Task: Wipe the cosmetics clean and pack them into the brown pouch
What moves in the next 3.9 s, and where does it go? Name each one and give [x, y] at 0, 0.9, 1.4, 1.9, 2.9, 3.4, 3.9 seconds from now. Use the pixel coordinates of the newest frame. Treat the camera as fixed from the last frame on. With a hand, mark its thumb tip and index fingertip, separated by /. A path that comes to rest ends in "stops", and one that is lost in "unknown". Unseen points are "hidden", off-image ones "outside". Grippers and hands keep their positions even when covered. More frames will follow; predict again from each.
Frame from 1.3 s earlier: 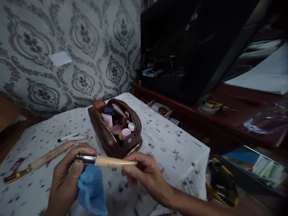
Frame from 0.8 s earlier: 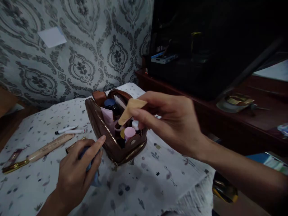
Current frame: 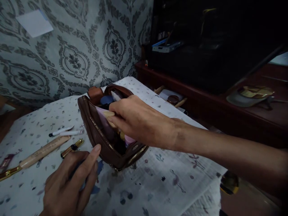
beige tube with silver cap: [108, 118] [112, 125] stops
blue cloth: [94, 179] [97, 173] [96, 166] [78, 183] [60, 167] [56, 152] [55, 150]
white tube with black cap: [61, 131] [61, 131] [61, 131] [61, 131] [61, 131] [65, 130] [66, 128]
left hand: [89, 165]/[97, 146] [90, 165]/[97, 146] [88, 167]/[97, 146] [81, 163]/[83, 145] [69, 141]/[70, 139] [59, 133]/[62, 130] [65, 131]/[63, 132]
right hand: [108, 115]/[119, 124] [114, 113]/[124, 127] unknown

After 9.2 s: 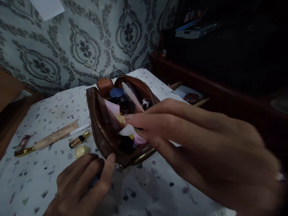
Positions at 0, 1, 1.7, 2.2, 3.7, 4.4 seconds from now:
blue cloth: [94, 181] [99, 175] [73, 150] [71, 149] [72, 201] outside
white tube with pink ring: [80, 129] [80, 129] [80, 129] [77, 130] [80, 205] outside
left hand: [102, 171]/[114, 162] [105, 165]/[115, 159] [78, 125]/[80, 122] [80, 128]/[80, 128] [76, 196]/[76, 183] [54, 214]/[62, 209]

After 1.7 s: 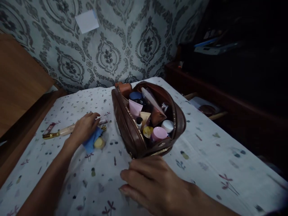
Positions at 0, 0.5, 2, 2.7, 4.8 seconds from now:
blue cloth: [92, 140] [89, 139] [93, 180] [94, 196] [128, 152]
white tube with pink ring: [103, 122] [100, 123] [109, 175] [93, 200] hidden
left hand: [99, 119]/[100, 117] [99, 123]/[97, 123] [96, 177]/[97, 166] [86, 182]/[89, 182] [135, 149]/[144, 139]
right hand: [122, 186]/[125, 182] [103, 167]/[101, 161] [96, 182]/[102, 174] [88, 202]/[100, 182] unknown

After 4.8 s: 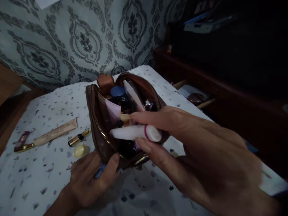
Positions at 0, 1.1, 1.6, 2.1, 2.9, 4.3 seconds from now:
blue cloth: [102, 172] [102, 172] [102, 170] [102, 171] [64, 159] [59, 185]
small dark bottle with gold cap: [79, 137] [79, 137] [79, 137] [79, 137] [79, 137] [76, 165]
left hand: [112, 164]/[123, 151] [111, 165]/[118, 158] [112, 165]/[117, 158] [112, 166]/[120, 156] [61, 148]/[66, 142] [66, 176]/[64, 165]

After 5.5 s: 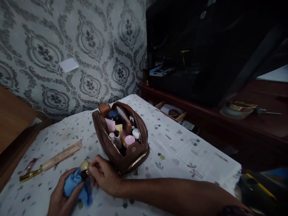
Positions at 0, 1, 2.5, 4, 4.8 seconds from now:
blue cloth: [76, 185] [80, 189] hidden [117, 172] [118, 172]
small dark bottle with gold cap: [86, 173] [88, 174] [86, 173] [119, 136] [120, 138]
left hand: [80, 179]/[76, 171] [85, 188]/[83, 173] unknown
right hand: [85, 167]/[92, 169] [79, 171]/[89, 173] [69, 190]/[84, 180] [119, 137]/[114, 137] [121, 138]/[119, 139]

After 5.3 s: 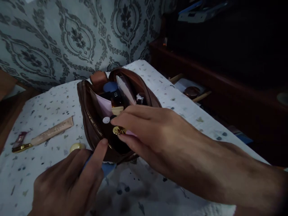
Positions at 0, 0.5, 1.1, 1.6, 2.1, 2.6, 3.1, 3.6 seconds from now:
blue cloth: [106, 169] [92, 164] [93, 163] [90, 164] [71, 152] [77, 153] stops
left hand: [93, 162]/[106, 140] [92, 162]/[105, 144] [91, 162]/[105, 145] [91, 165]/[103, 148] [65, 145]/[64, 135] [72, 147]/[74, 141] stops

